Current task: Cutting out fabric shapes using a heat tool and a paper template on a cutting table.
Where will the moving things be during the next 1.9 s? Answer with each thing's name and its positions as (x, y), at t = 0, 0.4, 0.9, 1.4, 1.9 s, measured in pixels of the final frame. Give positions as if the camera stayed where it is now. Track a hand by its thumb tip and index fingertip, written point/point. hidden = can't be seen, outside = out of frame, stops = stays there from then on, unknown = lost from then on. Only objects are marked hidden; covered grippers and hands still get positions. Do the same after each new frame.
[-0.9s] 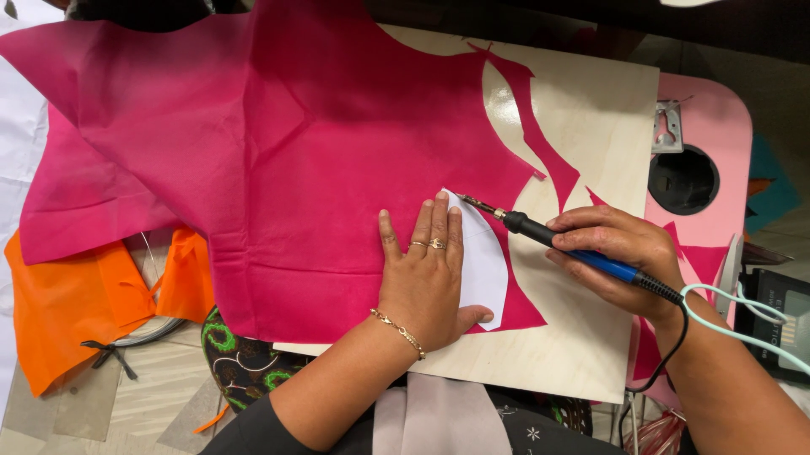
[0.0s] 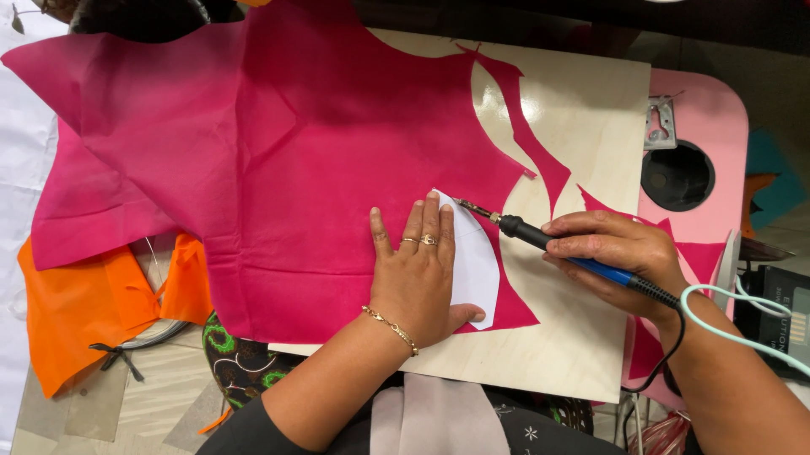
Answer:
right hand: (552, 266)/(550, 254) (554, 267)/(551, 257) (559, 270)/(555, 260) (556, 270)/(570, 253) (558, 275)/(571, 255)

